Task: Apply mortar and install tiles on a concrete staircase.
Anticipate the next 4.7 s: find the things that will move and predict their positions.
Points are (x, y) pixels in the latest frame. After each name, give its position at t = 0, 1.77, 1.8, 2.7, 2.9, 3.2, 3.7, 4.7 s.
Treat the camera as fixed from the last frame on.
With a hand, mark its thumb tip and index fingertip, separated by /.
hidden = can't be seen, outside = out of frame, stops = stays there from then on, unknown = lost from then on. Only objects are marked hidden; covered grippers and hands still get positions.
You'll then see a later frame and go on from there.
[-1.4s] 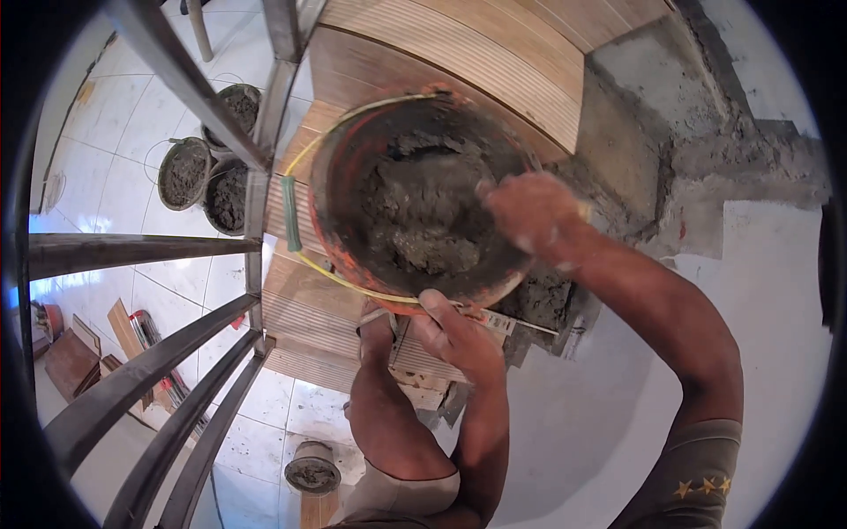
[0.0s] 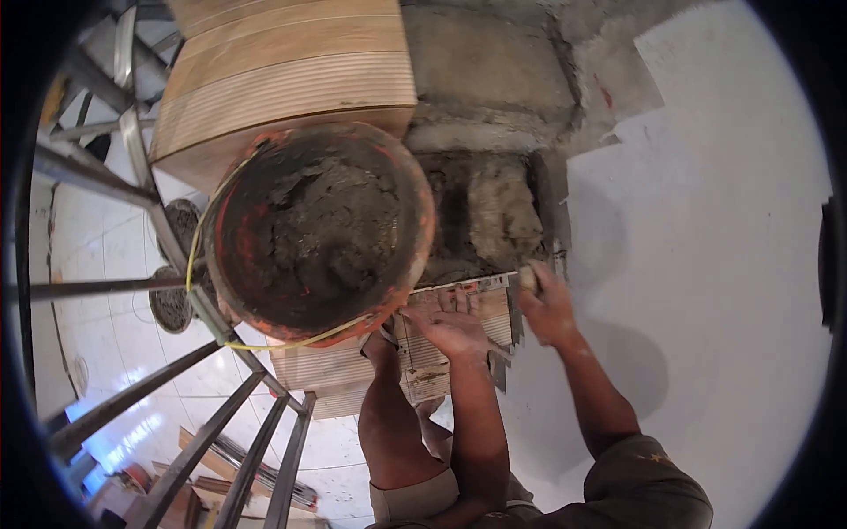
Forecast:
steel trowel with wooden handle: (513, 231) (527, 250) (527, 253) (520, 240) (487, 251) (454, 213) (518, 205) (524, 200)
left hand: (403, 313)/(427, 293) (427, 303)/(457, 287) (425, 304)/(456, 287) (421, 315)/(448, 293) (421, 314)/(448, 293) (417, 314)/(446, 294) (416, 311)/(445, 293) (423, 316)/(451, 298)
right hand: (518, 290)/(522, 266) (536, 269)/(532, 285) (539, 273)/(532, 290) (517, 262)/(516, 271) (504, 270)/(494, 288) (460, 230)/(462, 232) (519, 227)/(513, 241) (517, 241)/(529, 229)

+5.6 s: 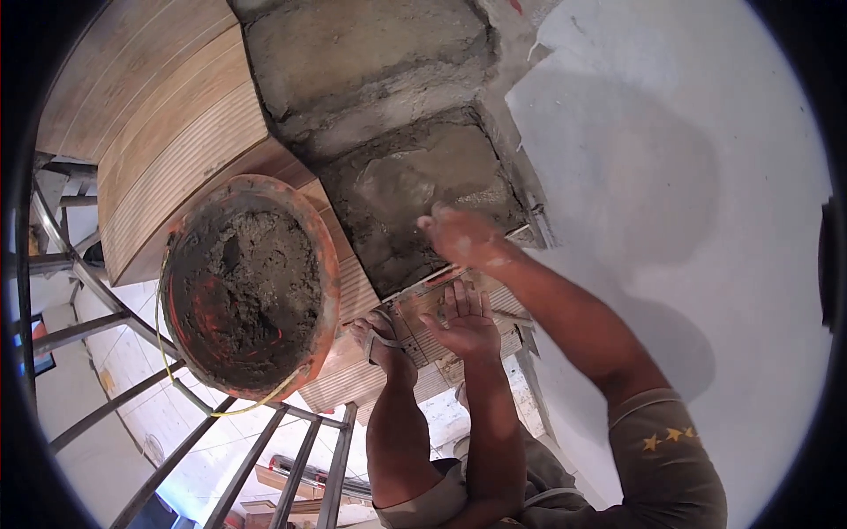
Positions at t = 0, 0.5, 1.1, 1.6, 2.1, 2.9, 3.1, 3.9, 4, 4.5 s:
steel trowel with wooden handle: (408, 204) (473, 181) (257, 245) (270, 288) (252, 283) (454, 200) (461, 170) (437, 180) (412, 178) (372, 186)
left hand: (417, 317)/(449, 287) (408, 326)/(428, 298) (317, 368)/(328, 331) (319, 365)/(336, 325) (338, 363)/(349, 324) (397, 301)/(424, 281) (397, 300)/(425, 280) (395, 313)/(420, 291) (397, 317)/(424, 295) (415, 312)/(443, 289)
right hand: (431, 218)/(445, 222) (495, 215)/(508, 225) (280, 222)/(281, 212) (314, 301)/(319, 285) (323, 317)/(325, 299) (482, 231)/(495, 220) (481, 193)/(498, 194) (449, 204)/(447, 222) (423, 200)/(428, 218) (373, 216)/(392, 220)

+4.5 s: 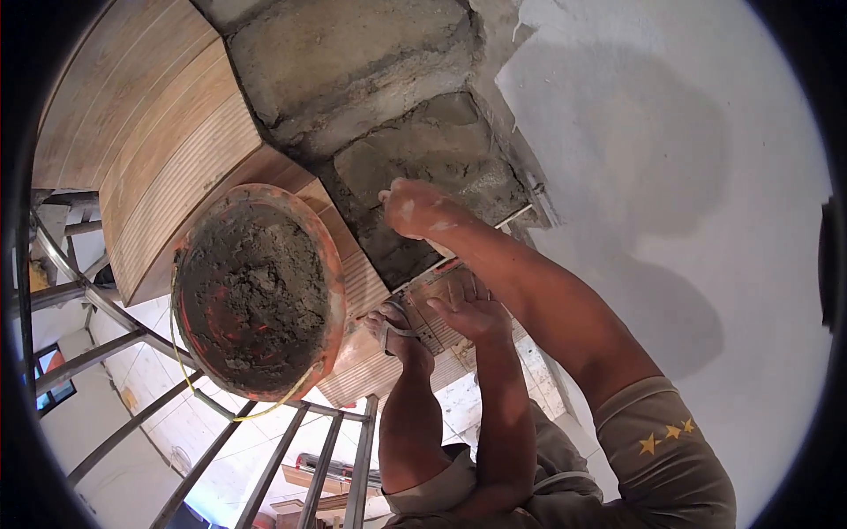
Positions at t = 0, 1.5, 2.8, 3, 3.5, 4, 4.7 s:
steel trowel with wooden handle: (372, 180) (365, 207) (345, 195) (366, 225) (399, 177) (426, 245) (422, 247)
left hand: (425, 301)/(452, 275) (432, 309)/(456, 270) (387, 328)/(399, 301) (453, 300)/(463, 280) (529, 371)/(511, 344) (569, 386)/(559, 365) (584, 365)/(579, 355)
right hand: (375, 209)/(395, 211) (386, 226)/(402, 223) (362, 234)/(362, 234) (400, 279)/(400, 276) (422, 184)/(434, 204) (456, 251)/(466, 244) (457, 262)/(463, 257)

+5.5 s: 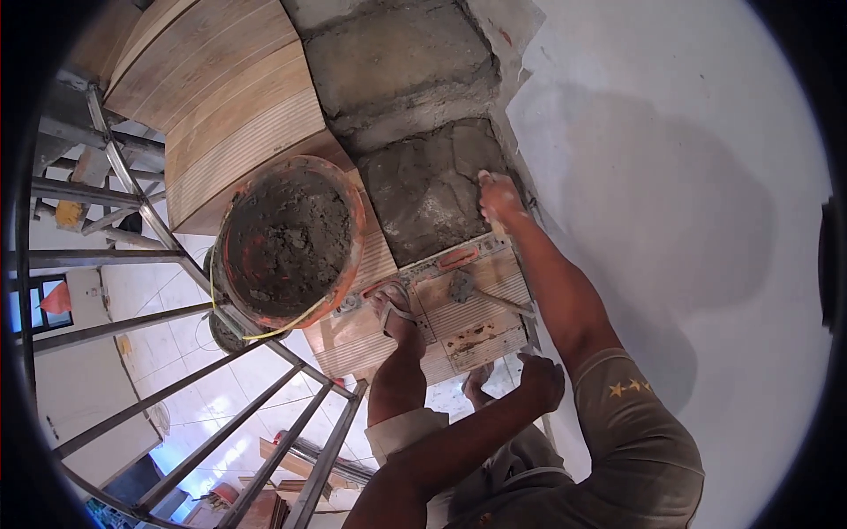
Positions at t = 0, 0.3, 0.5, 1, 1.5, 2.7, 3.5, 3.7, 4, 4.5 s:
steel trowel with wooden handle: (475, 160) (464, 172) (475, 152) (493, 169) (418, 194) (517, 236) (442, 254) (475, 203) (491, 174) (527, 254)
left hand: (551, 386)/(545, 376) (559, 378)/(554, 363) (563, 379)/(557, 364) (571, 345)/(577, 343) (552, 338)/(581, 343) (555, 412)/(558, 396) (546, 422)/(553, 392) (553, 417)/(559, 391) (561, 406)/(564, 382) (554, 412)/(559, 389)
right hand: (479, 177)/(479, 189) (477, 187)/(485, 186) (482, 173)/(492, 177) (487, 185)/(491, 189) (436, 212)/(443, 210) (526, 259)/(531, 261) (465, 269)/(468, 273) (486, 234)/(491, 229) (501, 189)/(511, 197) (536, 278)/(541, 284)

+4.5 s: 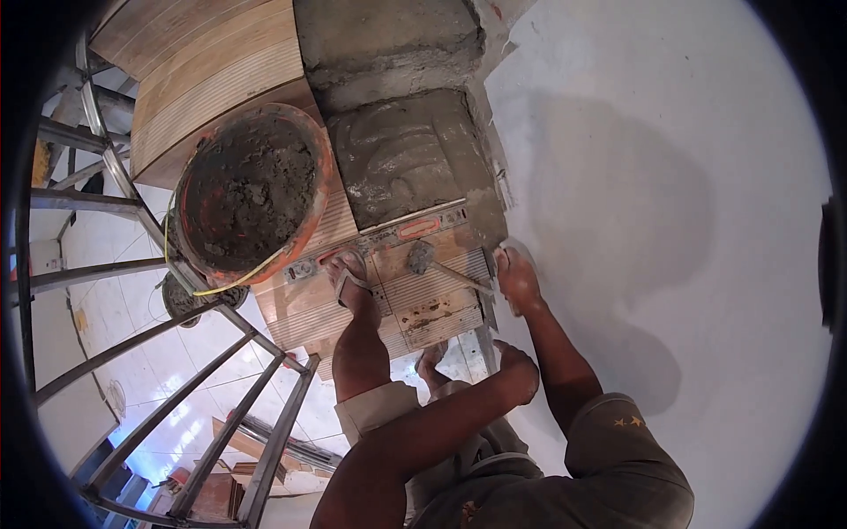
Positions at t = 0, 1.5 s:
steel trowel with wooden handle: (491, 227) (425, 135)
right hand: (499, 252)/(503, 259) (434, 149)/(439, 164)

